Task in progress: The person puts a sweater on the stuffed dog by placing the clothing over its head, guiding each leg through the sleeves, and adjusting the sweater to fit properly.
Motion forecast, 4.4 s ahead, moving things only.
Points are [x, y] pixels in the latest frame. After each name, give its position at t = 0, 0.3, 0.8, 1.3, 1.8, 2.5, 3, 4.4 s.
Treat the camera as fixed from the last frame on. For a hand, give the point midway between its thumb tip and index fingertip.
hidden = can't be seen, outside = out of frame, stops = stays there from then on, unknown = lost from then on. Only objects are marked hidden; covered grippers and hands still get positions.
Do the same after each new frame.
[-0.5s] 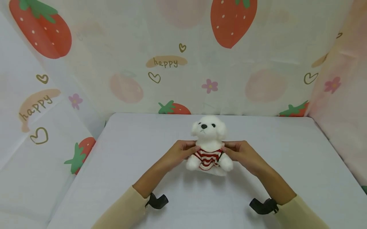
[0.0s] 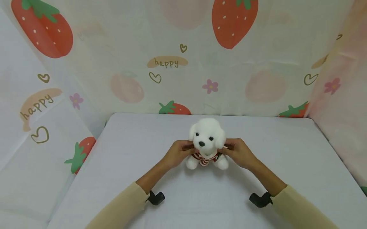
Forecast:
white stuffed dog in red-striped sweater: [207, 146] [205, 156] [205, 161] [205, 159] [206, 160] [209, 163] stops
left hand: [196, 145] [192, 155] [190, 152] [192, 148] [193, 150] [193, 153] [190, 149] [194, 164]
right hand: [212, 145] [212, 152] [214, 149] [213, 148] [212, 150] [216, 152] [219, 152] [218, 163]

